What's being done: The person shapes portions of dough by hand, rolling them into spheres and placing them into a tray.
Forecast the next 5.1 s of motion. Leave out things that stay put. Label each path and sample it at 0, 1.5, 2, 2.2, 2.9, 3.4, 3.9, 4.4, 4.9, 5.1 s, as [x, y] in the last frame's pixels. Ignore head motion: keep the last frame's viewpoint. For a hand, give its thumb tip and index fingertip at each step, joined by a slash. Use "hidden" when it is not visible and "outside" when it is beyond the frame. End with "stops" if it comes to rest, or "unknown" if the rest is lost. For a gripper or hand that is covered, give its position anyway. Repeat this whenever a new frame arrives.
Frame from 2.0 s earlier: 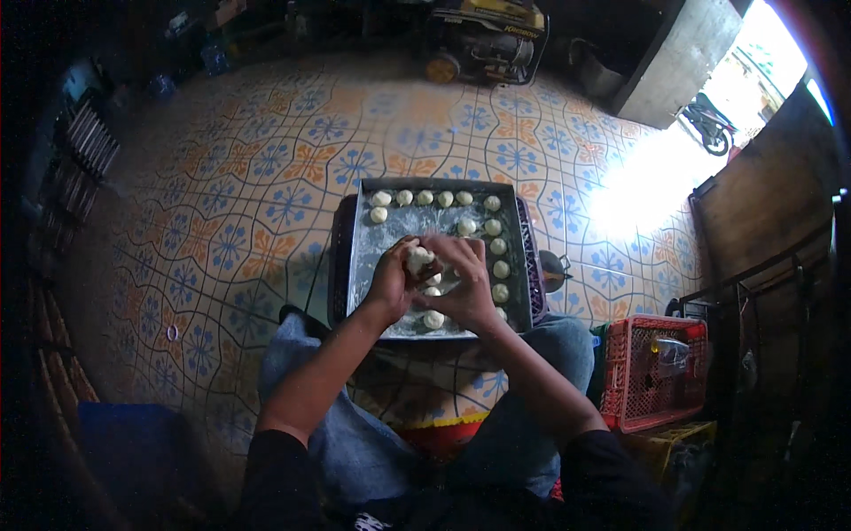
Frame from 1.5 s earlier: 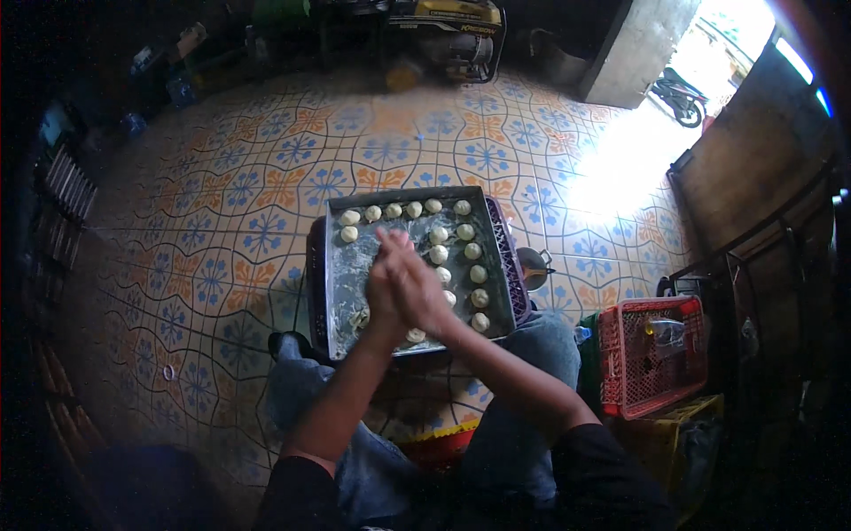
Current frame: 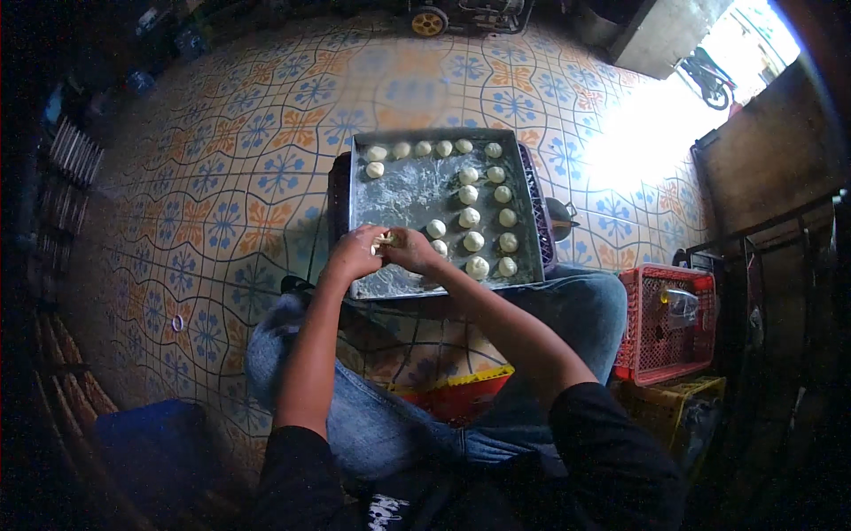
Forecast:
portion of pale dough: [382, 242] [309, 211] [346, 224] [375, 210] [310, 216] [322, 218] [336, 220] [409, 213] [434, 202] [442, 199]
left hand: [378, 262]/[381, 234] [299, 195]/[309, 203] [332, 193]/[349, 195] [354, 193]/[368, 193] [305, 225]/[276, 190] [343, 226]/[353, 216] [331, 217]/[342, 223] [406, 195]/[408, 206] [457, 200]/[458, 167] [451, 205]/[451, 167]
right hand: [375, 251]/[378, 245] [523, 246]/[471, 251] [379, 222]/[372, 218] [367, 217]/[378, 210] [401, 242]/[398, 225] [375, 275]/[384, 274] [381, 284]/[381, 281] [429, 159]/[385, 177] [446, 177]/[437, 173] [442, 180]/[430, 177]

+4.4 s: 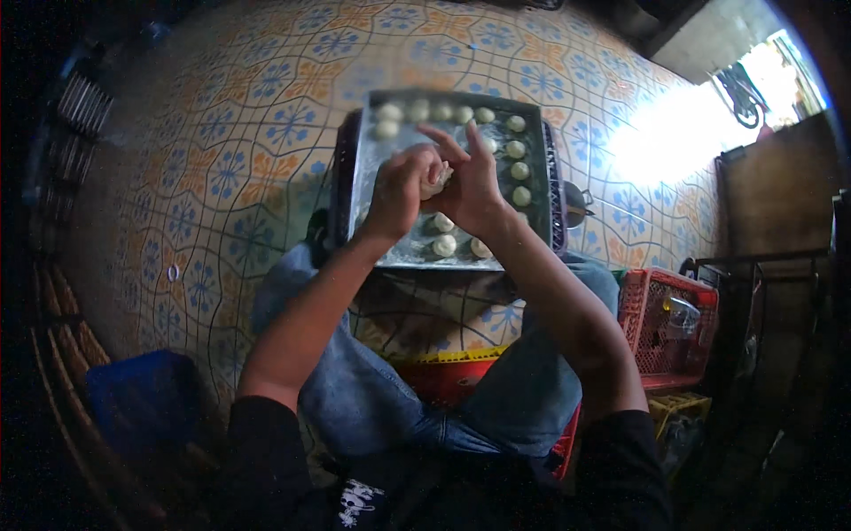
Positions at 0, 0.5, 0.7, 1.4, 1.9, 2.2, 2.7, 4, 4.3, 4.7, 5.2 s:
portion of pale dough: [436, 179] [465, 171] [473, 168] hidden hidden hidden [489, 154] hidden [474, 169] [481, 159] [490, 148]
left hand: [437, 160]/[437, 172] [489, 173]/[495, 138] [481, 177]/[488, 137] [465, 198]/[457, 157] [474, 198]/[469, 157] [487, 200]/[481, 154] [483, 177]/[490, 133] [491, 186]/[494, 146] [488, 171]/[486, 148] [468, 148]/[473, 151] [485, 155]/[480, 137]
right hand: [467, 124]/[415, 135] [480, 146]/[471, 140] [475, 148]/[463, 143] [461, 154]/[441, 168] [473, 156]/[456, 166] [490, 156]/[468, 162] [499, 132]/[473, 143] [500, 136]/[482, 152] [492, 130]/[477, 153] [469, 136]/[474, 146] [501, 121]/[488, 138]

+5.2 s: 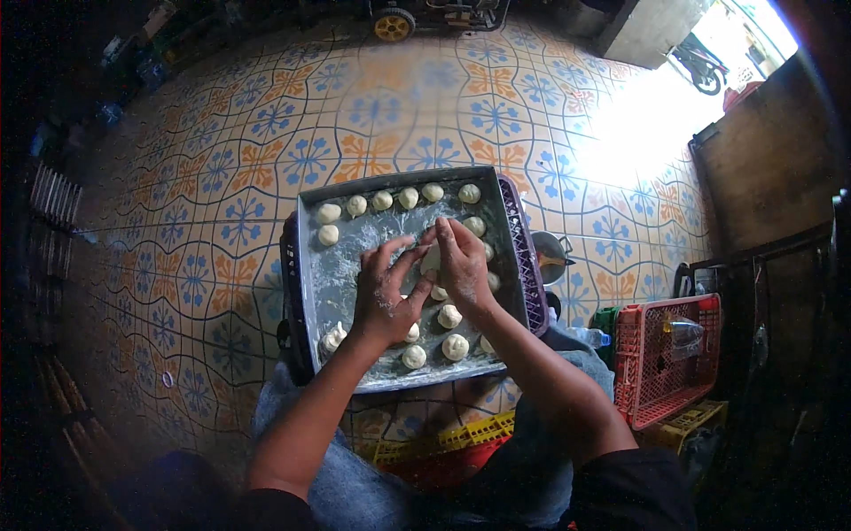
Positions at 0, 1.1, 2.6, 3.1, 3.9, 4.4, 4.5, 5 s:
portion of pale dough: [431, 262] hidden [428, 245] [422, 269] [419, 276] [423, 266] [419, 268] [415, 281]
left hand: [426, 274]/[417, 252] [425, 269]/[428, 277] [427, 255]/[413, 229] [399, 260]/[417, 275] [406, 264]/[416, 276] [423, 279]/[389, 237] [427, 273]/[396, 237] [425, 269]/[415, 218]
right hand: [438, 223]/[428, 245] [444, 219]/[441, 257] [444, 216]/[432, 232] [427, 224]/[428, 259] [418, 241]/[437, 272] [431, 228]/[417, 242] [442, 218]/[418, 229] [427, 252]/[398, 246]

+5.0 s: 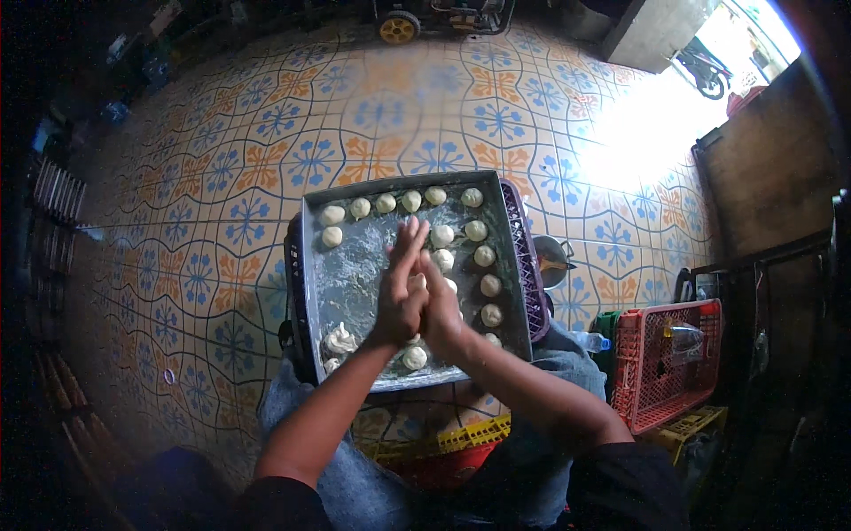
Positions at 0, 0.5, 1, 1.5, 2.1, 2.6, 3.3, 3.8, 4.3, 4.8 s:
portion of pale dough: [416, 283] [402, 310] [395, 300] [389, 292] [434, 292] [412, 282] [469, 298] [390, 249] [323, 297] [426, 323]
left hand: [427, 271]/[417, 221] [392, 235]/[399, 219] [366, 258]/[403, 254] [350, 248]/[385, 243] [451, 327]/[417, 229] [360, 269]/[400, 228] [519, 393]/[480, 295] [366, 230]/[361, 204] [303, 216]/[346, 194] [371, 262]/[384, 219]
right hand: [428, 255]/[401, 248] [397, 294]/[402, 240] [374, 309]/[366, 268] [400, 283]/[395, 258] [470, 239]/[414, 221] [440, 267]/[427, 228] [478, 208]/[464, 201] [412, 261]/[378, 238] [360, 391]/[348, 303] [457, 224]/[435, 206]

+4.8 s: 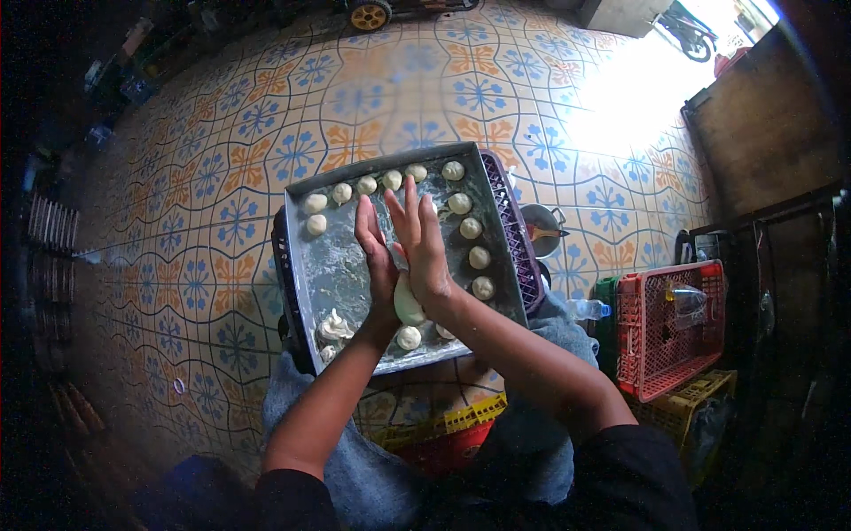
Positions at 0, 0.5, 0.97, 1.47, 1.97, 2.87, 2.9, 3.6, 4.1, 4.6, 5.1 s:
portion of pale dough: [408, 300] [453, 309] [381, 293] [380, 240] [400, 258] [347, 215] [345, 215] hidden hidden [410, 259] hidden
left hand: [343, 243]/[358, 199] [486, 306]/[449, 237] [333, 215]/[354, 203] [346, 199]/[369, 194] [370, 208]/[402, 210] [367, 207]/[354, 193] [363, 207]/[357, 197] [343, 227]/[383, 213] [334, 228]/[383, 216] [383, 255]/[412, 248] [332, 256]/[382, 230]
right hand: [427, 195]/[409, 181] [465, 181]/[437, 178] [405, 218]/[357, 210] [407, 200]/[373, 225] [409, 192]/[392, 235] [410, 204]/[387, 170] [401, 207]/[387, 170] [351, 263]/[348, 239] [364, 267]/[351, 243] [364, 252]/[362, 239] [357, 340]/[336, 301]

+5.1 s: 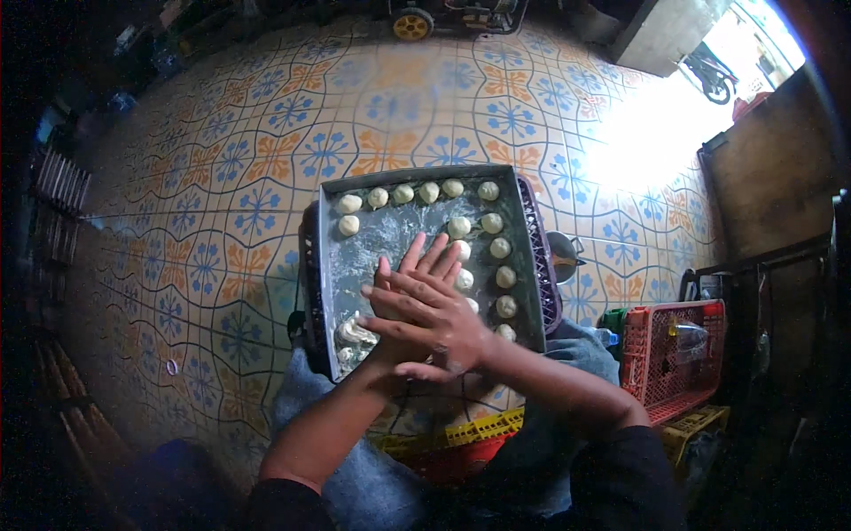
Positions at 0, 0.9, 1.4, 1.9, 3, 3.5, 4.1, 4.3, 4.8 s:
left hand: [382, 257]/[435, 239] [376, 278]/[447, 261] [368, 262]/[433, 248] [371, 243]/[451, 232] [382, 236]/[449, 239] [384, 236]/[452, 239] [385, 222]/[426, 223] [384, 220]/[410, 211] [393, 246]/[434, 242]
right hand: [403, 341]/[385, 301] [384, 331]/[398, 291] [388, 305]/[388, 271] [412, 296]/[404, 261] [401, 290]/[396, 243] [413, 275]/[412, 245] [446, 217]/[413, 241] [452, 223]/[426, 238] [405, 277]/[403, 246]

